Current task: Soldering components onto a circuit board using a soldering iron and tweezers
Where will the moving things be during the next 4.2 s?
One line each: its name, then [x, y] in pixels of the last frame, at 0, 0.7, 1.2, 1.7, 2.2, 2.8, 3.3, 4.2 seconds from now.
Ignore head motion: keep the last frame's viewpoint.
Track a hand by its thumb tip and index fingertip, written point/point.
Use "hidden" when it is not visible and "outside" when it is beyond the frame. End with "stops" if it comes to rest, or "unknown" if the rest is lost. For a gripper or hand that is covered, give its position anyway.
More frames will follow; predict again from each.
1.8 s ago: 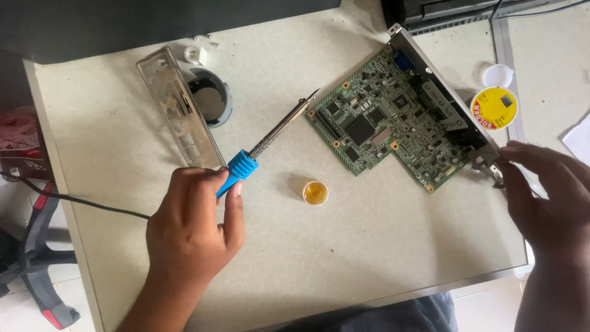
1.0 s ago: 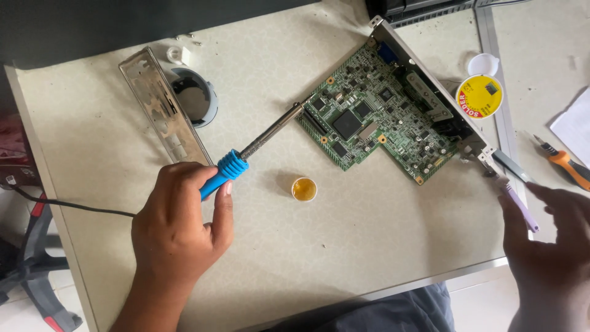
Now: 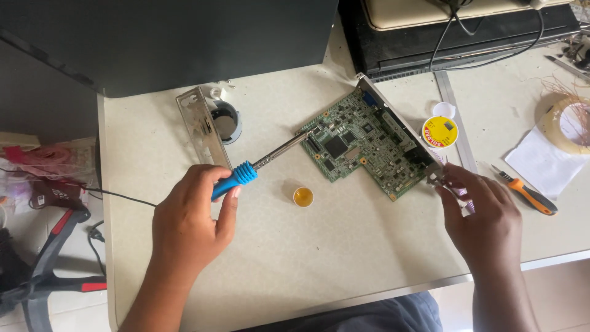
soldering iron with blue handle: [246, 172] [242, 171] [238, 169] [250, 169] [255, 162] [258, 165] [259, 164] [260, 160]
green circuit board with metal bracket: [367, 141] [349, 142] [344, 137] stops
left hand: [233, 188]/[227, 175] [230, 186]/[223, 173] [226, 186]/[220, 174] [239, 185]/[234, 174] [245, 175]/[241, 171] [249, 177]/[245, 175] [249, 177]/[246, 175] [249, 171]/[248, 172]
right hand: [444, 186]/[448, 171] [391, 215]/[388, 193] [353, 225]/[348, 190] [365, 185]/[357, 178] [357, 188]/[353, 183] [352, 189]/[350, 182] [347, 188]/[346, 182] [346, 188]/[344, 181]

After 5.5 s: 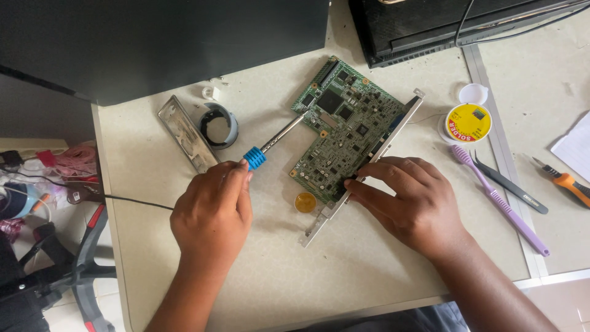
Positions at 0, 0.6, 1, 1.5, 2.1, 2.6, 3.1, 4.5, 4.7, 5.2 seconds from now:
soldering iron with blue handle: [255, 158] [255, 155] [254, 154] [249, 160] [251, 160] [250, 161] [243, 172] [255, 179] [255, 183] [246, 187]
green circuit board with metal bracket: [351, 131] [351, 132] [351, 132] [350, 133] [351, 133] [351, 132] [363, 151] [386, 147] stops
black curved tweezers: [510, 186] [510, 186] [510, 186] [510, 186] [510, 186] [510, 186] [510, 186] [507, 179] [503, 176] outside
left hand: [240, 169]/[243, 173] [241, 166]/[243, 163] [241, 165]/[241, 163] [237, 173]/[237, 170] [238, 172]/[237, 172] [237, 175]/[238, 168] [232, 187]/[227, 177] [239, 194]/[234, 181] [239, 195]/[235, 183] [225, 201]/[227, 188]
right hand: [351, 188]/[350, 184] [350, 192]/[348, 185] [350, 192]/[346, 185] [350, 191]/[348, 184] [350, 192]/[347, 185] [350, 192]/[347, 185] [381, 215]/[394, 193] [522, 192]/[519, 179] [525, 195]/[523, 185] outside

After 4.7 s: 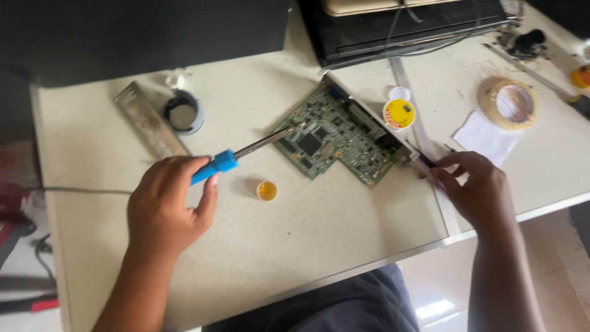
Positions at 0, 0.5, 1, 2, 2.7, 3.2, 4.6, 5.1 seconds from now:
soldering iron with blue handle: [226, 161] [218, 164] [207, 162] [223, 171] [224, 173] [225, 174] stops
black curved tweezers: [427, 161] [487, 164] [315, 234] [359, 207] [356, 182] stops
left hand: [210, 173]/[206, 161] [197, 177]/[199, 165] [188, 175]/[189, 163] [203, 180]/[205, 170] [205, 182]/[207, 173] [205, 184]/[207, 173] stops
right hand: [442, 176]/[440, 169] [487, 183]/[498, 162] [321, 242]/[328, 240] [363, 220]/[371, 209] [365, 186]/[364, 182] stops

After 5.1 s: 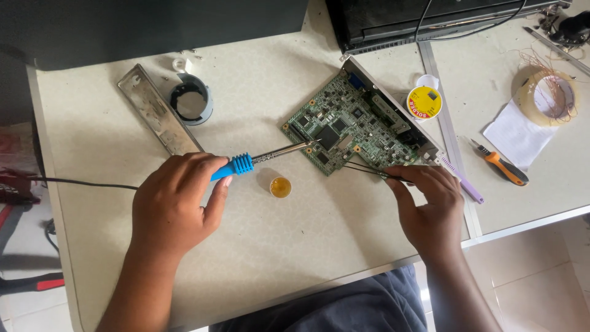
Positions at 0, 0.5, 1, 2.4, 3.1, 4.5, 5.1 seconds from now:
soldering iron with blue handle: [242, 164] [244, 164] [243, 164] [243, 163] [234, 170] [222, 204] [225, 204]
black curved tweezers: [380, 173] [381, 171] [382, 171] [382, 175] [401, 186] [395, 188] [343, 207]
left hand: [222, 173]/[224, 162] [222, 172]/[224, 162] [222, 173]/[224, 162] [223, 172]/[225, 161] [213, 180]/[215, 168] [194, 214]/[199, 201] [198, 213]/[199, 202]
right hand: [389, 178]/[388, 173] [388, 177]/[388, 171] [395, 177]/[392, 175] [397, 174]/[391, 179] [408, 195]/[408, 187] [404, 198]/[407, 190] [350, 212]/[349, 207]

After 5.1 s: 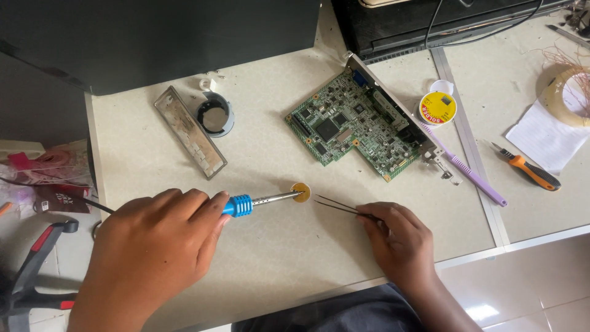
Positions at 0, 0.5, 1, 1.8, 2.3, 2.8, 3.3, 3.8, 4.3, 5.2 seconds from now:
soldering iron with blue handle: [242, 206] [239, 202] [238, 200] [236, 198] [239, 196] [238, 198] [239, 199] [239, 198] [237, 198] [234, 195]
black curved tweezers: [355, 211] [345, 210] [343, 205] [345, 196] [339, 195] stops
small cup of amber flux: [301, 192] [300, 184] [298, 182] [294, 180] [294, 178] stops
left hand: [218, 214]/[218, 203] [217, 213]/[215, 199] [214, 209]/[211, 197] [213, 207]/[210, 197] [215, 205]/[211, 197] [213, 206]/[210, 199] [215, 207]/[210, 204] [214, 205]/[206, 207] [211, 207]/[205, 204] [207, 205]/[204, 200]
right hand: [362, 216]/[361, 211] [351, 214]/[349, 209] [351, 211]/[349, 205] [354, 203]/[352, 196] [346, 203]/[347, 194] stops

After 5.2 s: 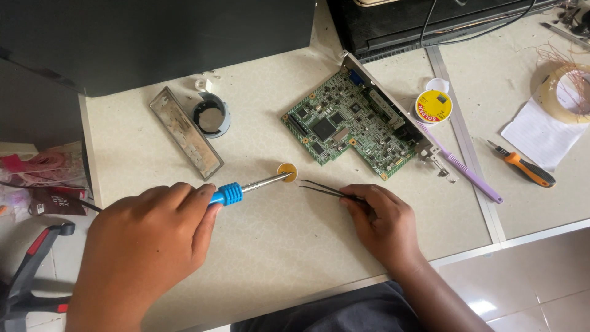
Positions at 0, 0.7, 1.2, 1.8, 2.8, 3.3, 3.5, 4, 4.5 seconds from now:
soldering iron with blue handle: [231, 194] [236, 147] [254, 141] [245, 140] [253, 148] [253, 147] [257, 143] [264, 142] [267, 135]
black curved tweezers: [338, 193] [412, 190] [404, 179] [395, 179] [415, 185] [413, 179] [414, 174] stops
left hand: [205, 204]/[201, 199] [218, 152]/[213, 144] [234, 137]/[243, 134] [229, 150]/[234, 135] [236, 151]/[243, 142] [235, 153]/[239, 141] [238, 148]/[244, 138] [238, 146]/[250, 136] [248, 135]/[256, 126]
right hand: [346, 199]/[344, 192] [422, 196]/[425, 192] [414, 179]/[415, 178] [410, 184]/[409, 177] [426, 190]/[429, 186] [422, 182]/[421, 179] [424, 177]/[424, 174] [423, 178]/[424, 174] [429, 179]/[430, 176]

